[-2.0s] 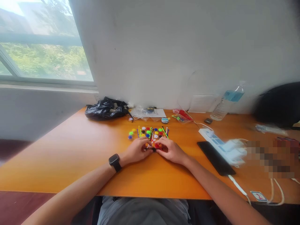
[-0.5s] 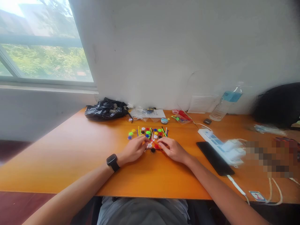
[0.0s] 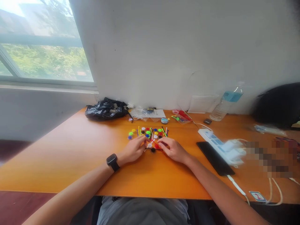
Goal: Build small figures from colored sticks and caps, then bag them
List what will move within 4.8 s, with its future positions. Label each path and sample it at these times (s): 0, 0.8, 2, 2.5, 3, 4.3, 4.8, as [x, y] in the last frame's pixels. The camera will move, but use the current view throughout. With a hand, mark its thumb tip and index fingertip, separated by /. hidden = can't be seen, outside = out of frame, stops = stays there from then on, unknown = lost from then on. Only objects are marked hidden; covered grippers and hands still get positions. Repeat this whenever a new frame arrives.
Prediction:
green stick: [140, 133] [140, 133] [140, 133] [140, 136] [139, 137] [154, 145] [151, 154]
left hand: [145, 144]/[150, 144] [142, 136]/[144, 136] [132, 129]/[135, 130] [138, 136]/[142, 136] [137, 136]/[139, 139] [151, 145]/[149, 151] [153, 148]/[152, 153]

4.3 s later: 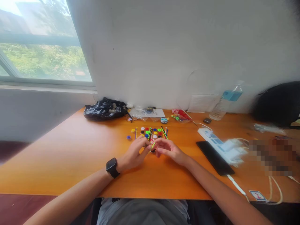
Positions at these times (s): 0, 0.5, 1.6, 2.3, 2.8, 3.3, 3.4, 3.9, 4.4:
green stick: [153, 146] [150, 155] [152, 137] [147, 141] [150, 142] [149, 144] stops
left hand: [150, 145]/[149, 151] [152, 148]/[152, 154] [152, 145]/[152, 140] [151, 143]/[151, 140] [153, 145]/[153, 141] [153, 145]/[152, 142] [153, 145]/[152, 142] stops
right hand: [158, 150]/[154, 146] [157, 148]/[154, 146] [163, 138]/[161, 138] [159, 143]/[155, 145] [160, 142]/[156, 140] [159, 144]/[155, 143] stops

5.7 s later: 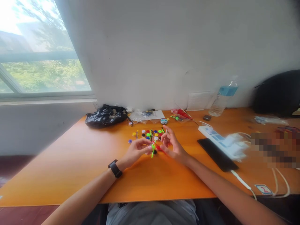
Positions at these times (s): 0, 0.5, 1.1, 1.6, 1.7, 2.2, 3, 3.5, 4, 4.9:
green stick: [153, 150] [151, 146] [142, 136] [149, 139] [150, 140] [150, 142] [154, 144] [154, 144] [154, 144] [154, 146]
green cap: [153, 147] [151, 143] [142, 135] [147, 139] [148, 141] [152, 144] [154, 145] [154, 144] [155, 145] [154, 147]
left hand: [153, 148]/[153, 145] [150, 144]/[150, 143] [141, 133]/[142, 138] [147, 143]/[147, 138] [149, 145]/[149, 141] [154, 150]/[151, 143] [150, 146]/[150, 145] [150, 145]/[150, 145] [148, 144]/[149, 146] [147, 146]/[148, 148]
right hand: [162, 145]/[161, 129] [172, 138]/[168, 153] [169, 137]/[166, 151] [168, 137]/[163, 145] [168, 137]/[163, 145] [158, 145]/[159, 149] [159, 143]/[161, 146] [159, 143]/[162, 146] [159, 142]/[164, 148] [159, 144]/[164, 150]

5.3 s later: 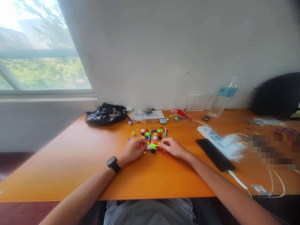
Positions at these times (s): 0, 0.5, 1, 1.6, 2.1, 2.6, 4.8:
left hand: [146, 145]/[147, 147] [146, 145]/[147, 147] [138, 132]/[139, 136] [134, 139]/[133, 140] [132, 135]/[134, 135] [134, 138]/[135, 139] unknown
right hand: [158, 144]/[163, 149] [158, 143]/[163, 148] [160, 138]/[164, 145] [161, 137]/[164, 144] [160, 138]/[163, 145] [159, 141]/[162, 145] unknown

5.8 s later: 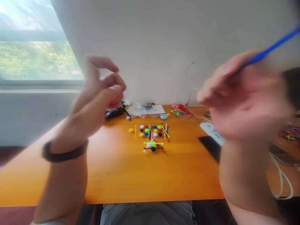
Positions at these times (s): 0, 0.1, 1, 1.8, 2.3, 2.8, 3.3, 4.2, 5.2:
blue cap: hidden [131, 93] [151, 120] [149, 125] [149, 126] [143, 120] [144, 121] [147, 122] [151, 124]
blue stick: [270, 50] [215, 56] [156, 120] [152, 127] [151, 127] [145, 119] [145, 120] [145, 119] [150, 124]
left hand: [111, 99]/[102, 80] [146, 93]/[142, 86] [156, 126]/[157, 124] [150, 129]/[152, 128] [147, 129]/[149, 124] [142, 122]/[142, 119] [143, 124]/[145, 120] [147, 124]/[148, 120] [144, 127]/[144, 125]
right hand: [241, 67]/[224, 82] [197, 78]/[193, 85] [158, 123]/[162, 126] [156, 127]/[159, 129] [156, 125]/[154, 127] [149, 113]/[146, 125] [150, 120]/[154, 126] [151, 127]/[154, 128] [156, 125]/[160, 127]

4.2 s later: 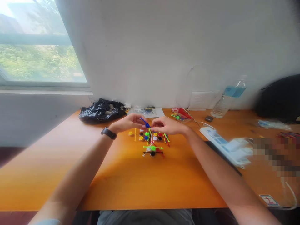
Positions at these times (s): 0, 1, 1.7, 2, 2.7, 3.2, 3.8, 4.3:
blue cap: [147, 126] [151, 128] [152, 139] [153, 141] stops
blue stick: [145, 122] [150, 128] [152, 138] [153, 140] stops
left hand: [147, 128]/[148, 124] [144, 130]/[144, 129] [146, 138]/[147, 136] [145, 140]/[147, 139] stops
right hand: [151, 131]/[154, 132] [156, 129]/[159, 130] [157, 140]/[164, 141] [156, 141]/[166, 141] stops

